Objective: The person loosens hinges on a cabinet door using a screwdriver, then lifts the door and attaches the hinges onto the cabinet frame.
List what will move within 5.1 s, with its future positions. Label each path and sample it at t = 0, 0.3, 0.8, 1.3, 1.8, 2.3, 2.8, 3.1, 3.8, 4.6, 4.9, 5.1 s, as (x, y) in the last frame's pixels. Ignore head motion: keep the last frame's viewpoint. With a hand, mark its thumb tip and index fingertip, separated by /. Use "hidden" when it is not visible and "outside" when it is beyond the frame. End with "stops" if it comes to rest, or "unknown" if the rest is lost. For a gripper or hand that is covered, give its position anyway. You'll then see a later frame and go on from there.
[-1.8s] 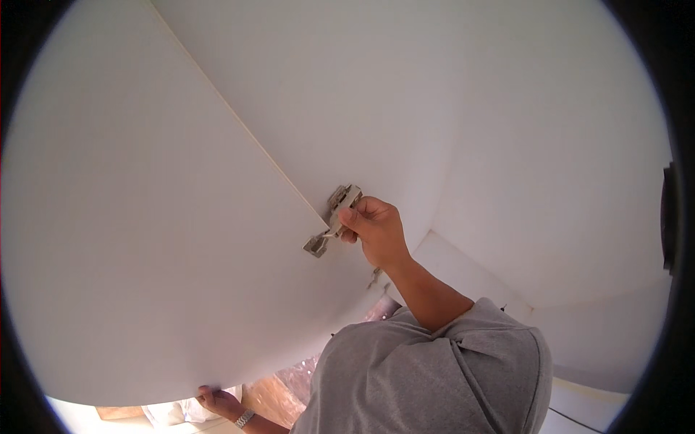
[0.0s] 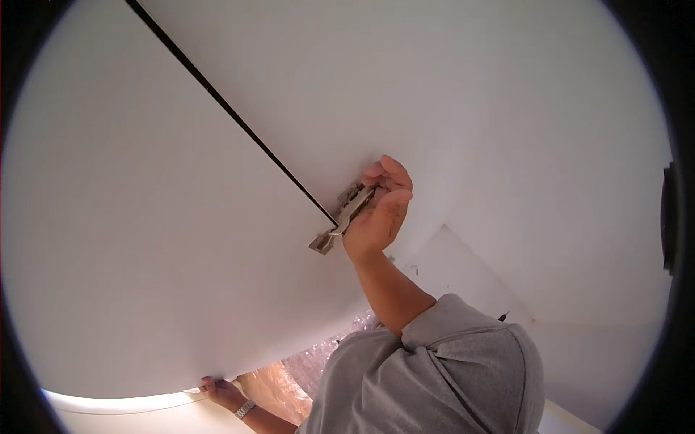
white cabinet door: (168, 239) (170, 239) (173, 238) (176, 229) (181, 229) (207, 247) (208, 312) (208, 313) (217, 346) (215, 340) (226, 350) (213, 336)
metal cabinet hinge: (345, 217) (348, 210) (353, 221) (349, 206) (347, 194) (270, 228) stops
left hand: (203, 380)/(196, 369) (206, 382)/(198, 373) (205, 379)/(198, 368) (201, 374)/(197, 364) (197, 368)/(191, 358) (188, 371)/(187, 358) (181, 382)/(179, 364) (181, 381)/(177, 364) (177, 384)/(175, 366) stops
right hand: (409, 197)/(383, 159) (406, 190)/(385, 156) (403, 187)/(384, 152) (409, 182)/(391, 155) (351, 225)/(354, 219) (397, 230)/(397, 238) (383, 270)/(382, 272) (385, 267)/(384, 269) (389, 264)/(385, 270) (389, 259)/(384, 264) stops

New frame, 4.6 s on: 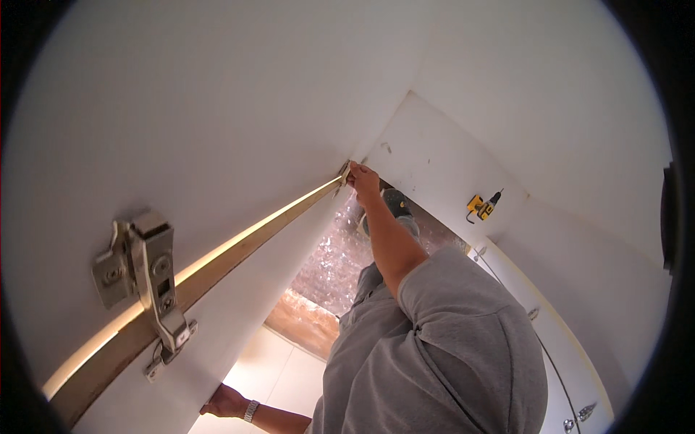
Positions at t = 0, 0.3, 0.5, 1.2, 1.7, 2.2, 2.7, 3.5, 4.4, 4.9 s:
white cabinet door: (201, 342) (215, 345) (197, 335) (139, 221) (143, 203) (113, 210) (113, 229) (119, 237) (118, 243) (126, 229)
metal cabinet hinge: (161, 298) (161, 298) (161, 298) (244, 247) (282, 304) (243, 268) (229, 279) (234, 300) (233, 307) (230, 316)
metal cabinet hinge: (344, 175) (345, 178) (343, 177) (351, 188) stops
left hand: (199, 411)/(187, 388) (200, 415)/(189, 390) (196, 410)/(186, 386) (208, 382)/(197, 367) (209, 377)/(199, 363) (203, 372)/(194, 359) (222, 389)/(211, 375) stops
right hand: (351, 162)/(347, 169) (350, 164)/(346, 170) (349, 162)/(347, 168) (230, 270)/(250, 197) (281, 311)/(310, 253) (249, 266)/(261, 193) (234, 262)/(245, 181) (239, 262)/(261, 184) (243, 256)/(248, 176) (250, 224)/(253, 167)

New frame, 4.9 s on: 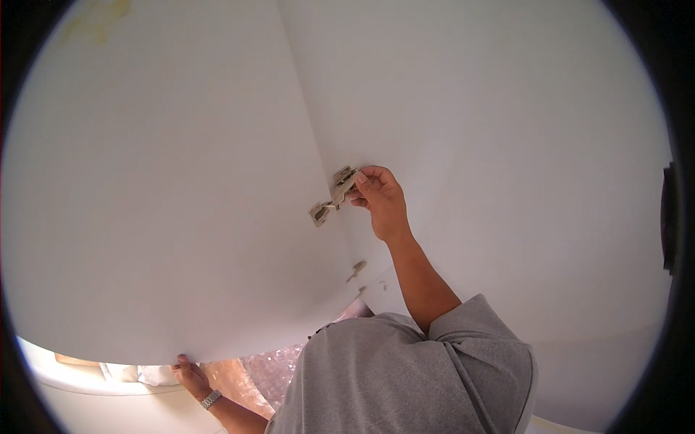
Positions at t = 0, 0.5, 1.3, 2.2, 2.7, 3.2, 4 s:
white cabinet door: (174, 212) (157, 196) (188, 228) (200, 250) (232, 244) stops
left hand: (180, 356)/(175, 345) (151, 345)/(156, 326) (172, 339)/(180, 327) (217, 331)/(213, 328) (230, 336)/(224, 330) (305, 364)/(304, 360) (319, 384)/(319, 380)
right hand: (359, 176)/(359, 172) (387, 186)/(380, 191) (419, 280)/(420, 286) (418, 329)/(422, 334) (447, 345)/(448, 349) (438, 389)/(439, 391) (436, 395)/(438, 396)

